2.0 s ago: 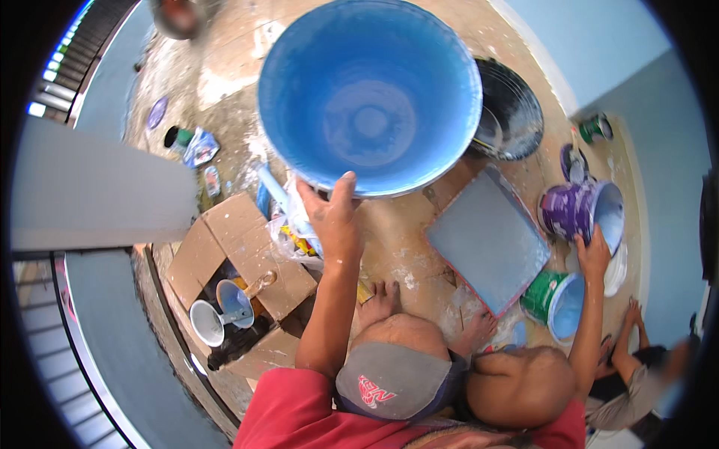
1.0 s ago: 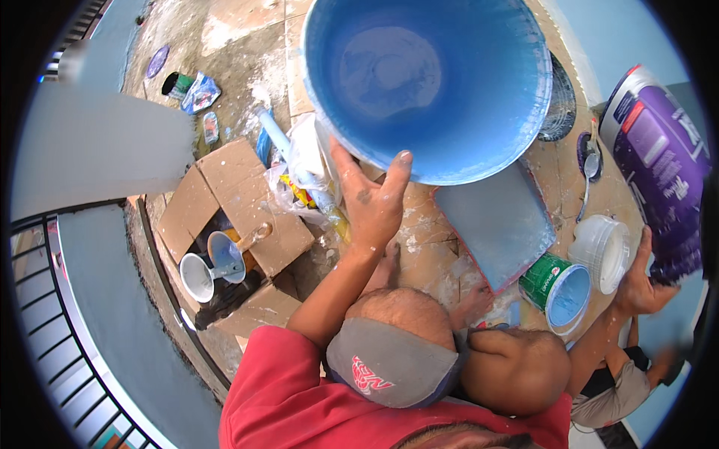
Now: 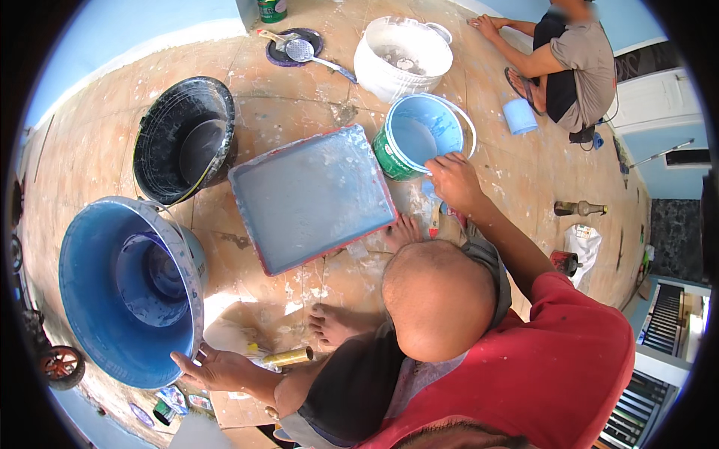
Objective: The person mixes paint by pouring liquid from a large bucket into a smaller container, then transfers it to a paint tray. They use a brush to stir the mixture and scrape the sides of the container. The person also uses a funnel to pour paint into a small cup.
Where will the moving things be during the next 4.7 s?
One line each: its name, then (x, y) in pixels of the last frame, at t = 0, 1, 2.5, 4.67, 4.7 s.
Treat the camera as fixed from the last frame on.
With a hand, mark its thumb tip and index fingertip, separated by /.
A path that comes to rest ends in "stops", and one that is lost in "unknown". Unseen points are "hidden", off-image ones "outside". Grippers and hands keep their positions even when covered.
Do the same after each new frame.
large light-blue paint bucket: (133, 292) (132, 290) (130, 305) (119, 299) (126, 305)
purple paint pail: (152, 278) (125, 294) (135, 296) hidden hidden
green paint pail with blue interior: (418, 136) (422, 166) (403, 172) (104, 320) (103, 324)
left hand: (183, 351)/(168, 350) (144, 354)/(136, 352) (146, 361)/(152, 355) (161, 343)/(140, 346) (160, 347)/(139, 353)
right hand: (428, 176)/(426, 165) (459, 187)/(453, 176) (420, 200)/(420, 184) (140, 348)/(108, 328) (153, 339)/(123, 322)

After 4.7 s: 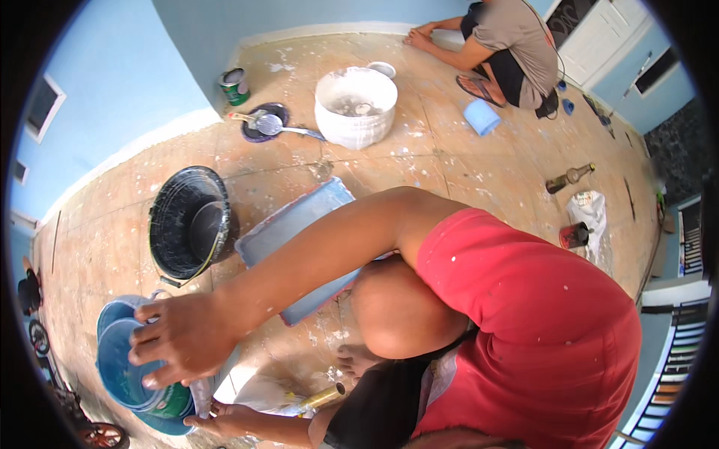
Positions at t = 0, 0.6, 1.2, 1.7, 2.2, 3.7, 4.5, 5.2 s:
large light-blue paint bucket: (163, 370) (180, 341) (168, 352) (164, 363) (165, 364) (171, 359) (169, 358) (166, 366)
green paint pail with blue interior: (140, 368) (131, 371) (126, 372) (130, 377) (135, 382) (147, 364) (137, 374) (129, 375)
pair of paintbrushes: hidden (428, 210) (428, 210) (430, 213) (423, 211) (132, 320) hidden hidden
red and grey rag bundle: hidden (455, 227) (470, 206) (467, 200) stops
small light-blue plastic dipper: (482, 117) (482, 117) (482, 117) (482, 117) (482, 117) (482, 117) (483, 112) (409, 143)
left hand: (200, 405)/(180, 412) (178, 367)/(156, 374) (166, 387)/(150, 395) (172, 421)/(164, 429) (185, 420)/(168, 434) (193, 409)/(185, 409) (180, 411)/(170, 416) (173, 428)/(172, 425)
right hand: (186, 382)/(158, 367) (475, 268)/(486, 257) (461, 218)/(466, 203) (453, 240)/(461, 221) (425, 231)/(440, 220) (358, 233)/(359, 223) (491, 112)/(495, 120) (445, 171)/(439, 164)

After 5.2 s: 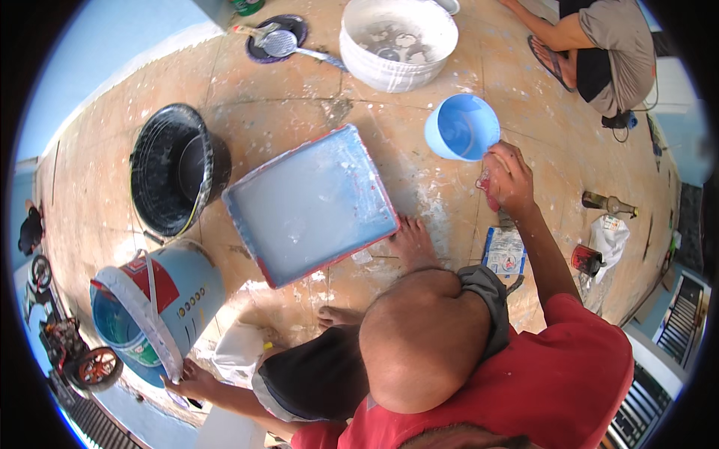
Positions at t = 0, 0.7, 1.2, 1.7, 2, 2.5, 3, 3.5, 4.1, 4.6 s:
green paint pail with blue interior: (121, 328) (130, 323) (132, 323) (134, 326) (133, 325) (138, 332) (134, 327) (134, 323) (134, 326) (134, 330)
pair of paintbrushes: hidden (121, 285) (125, 284) (128, 285) (128, 283) (132, 288) (129, 286) (128, 282) (106, 274) (113, 298)
small light-blue plastic dipper: (462, 128) (282, 227) (286, 255) (269, 252) (245, 251) (259, 269) (272, 260) (290, 241) (313, 222) (274, 244)
left hand: (162, 377)/(161, 370) (171, 375)/(174, 369) (162, 372)/(166, 363) (161, 370)/(165, 359) (162, 370)/(164, 359) (163, 369)/(165, 359) (163, 370)/(165, 359) (163, 372)/(166, 361) (155, 354)/(167, 348) (297, 220)/(260, 220)
right hand: (491, 163)/(488, 154) (376, 198)/(358, 201) (338, 207)/(332, 201) (273, 213)/(277, 203) (281, 222)/(281, 210) (312, 232)/(309, 222) (321, 224)/(318, 213) (349, 232)/(345, 217) (332, 222)/(341, 202) (320, 232)/(316, 220)

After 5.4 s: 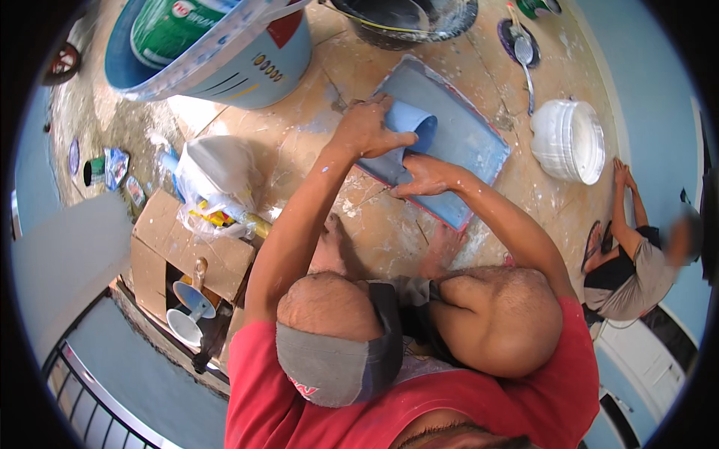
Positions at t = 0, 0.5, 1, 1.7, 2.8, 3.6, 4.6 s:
small light-blue plastic dipper: (409, 127) (400, 128) (409, 128) (402, 130) (392, 131) (393, 137) (387, 152)
left hand: (410, 142)/(386, 100) (404, 139)/(381, 100) (413, 140)/(389, 108) (403, 140)/(385, 98) (401, 133)/(381, 94) (400, 118)/(378, 98) (368, 115)/(380, 126)
right hand: (393, 199)/(401, 175) (393, 188)/(405, 163) (414, 150)/(413, 148) (391, 159)/(383, 158) (407, 146)/(404, 141) (378, 168)/(390, 178) (397, 198)/(395, 165)

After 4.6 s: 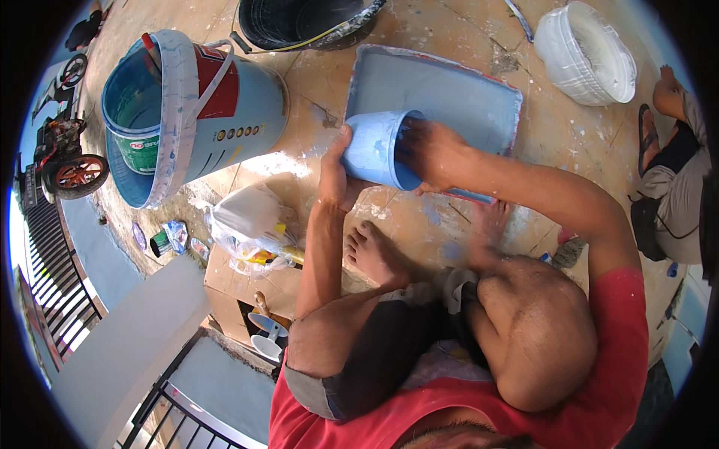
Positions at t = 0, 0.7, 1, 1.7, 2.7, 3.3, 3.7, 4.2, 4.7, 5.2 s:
small light-blue plastic dipper: (383, 149) (375, 130) (361, 117) (291, 121) (395, 131) (91, 96) (146, 87) (152, 66) (153, 69) (152, 80)
white-stained dipper with grey handle: (266, 347) (266, 347) (266, 347) (266, 347) (266, 347) (266, 347) (266, 347) (266, 349) (272, 347) (251, 349)
left hand: (340, 127)/(367, 126) (359, 114)/(342, 97) (352, 120)/(313, 76) (199, 152)/(236, 95) (370, 137)/(323, 110) (200, 222)/(183, 220) (274, 304)/(264, 303) (272, 343)/(268, 350) (278, 330)/(277, 338) (283, 342)/(272, 352)
right hand: (414, 189)/(400, 157) (415, 129)/(404, 124) (418, 122)/(409, 117) (414, 135)/(413, 110) (456, 120)/(449, 121) (144, 76)/(136, 65) (184, 79)/(182, 56) (197, 64)/(199, 29) (199, 66)/(199, 32) (196, 74)/(193, 42)

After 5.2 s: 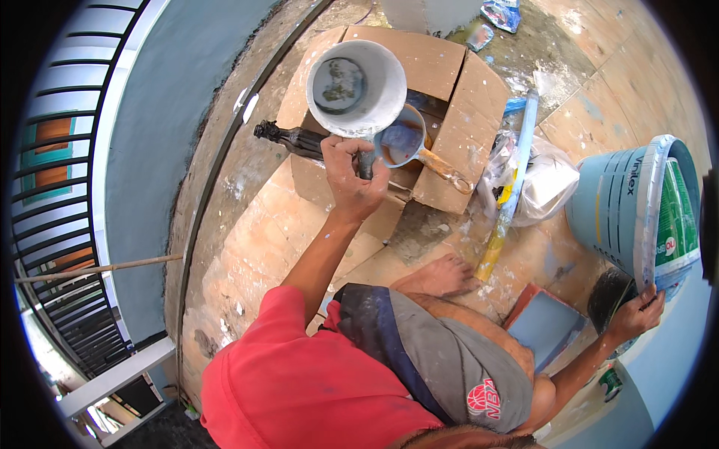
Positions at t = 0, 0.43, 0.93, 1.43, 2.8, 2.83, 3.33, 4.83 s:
white-stained dipper with grey handle: (356, 90) (496, 122) (577, 269) (522, 285) (520, 269) stops
orange dipper with blue-stained interior: (400, 135) (400, 135) (400, 135) (392, 121) (473, 163) (475, 166) (522, 192) (561, 346)
crumpled bluish plastic scrap: (401, 139) (401, 139) (401, 139) (393, 120) (536, 200) (538, 200) hidden hidden
left hand: (376, 162)/(365, 145) (479, 231)/(476, 203) (441, 169)/(434, 168) (391, 130)/(394, 141) (447, 204)/(443, 210) (448, 206)/(445, 212) (481, 228)/(480, 228) (546, 347)/(539, 345)
right hand: (652, 286)/(662, 289) (581, 264)/(590, 243) (552, 312)/(550, 309) (515, 321)/(508, 329) (537, 221)/(536, 209) (538, 229)/(538, 218) (550, 235)/(542, 215) (550, 332)/(556, 324)

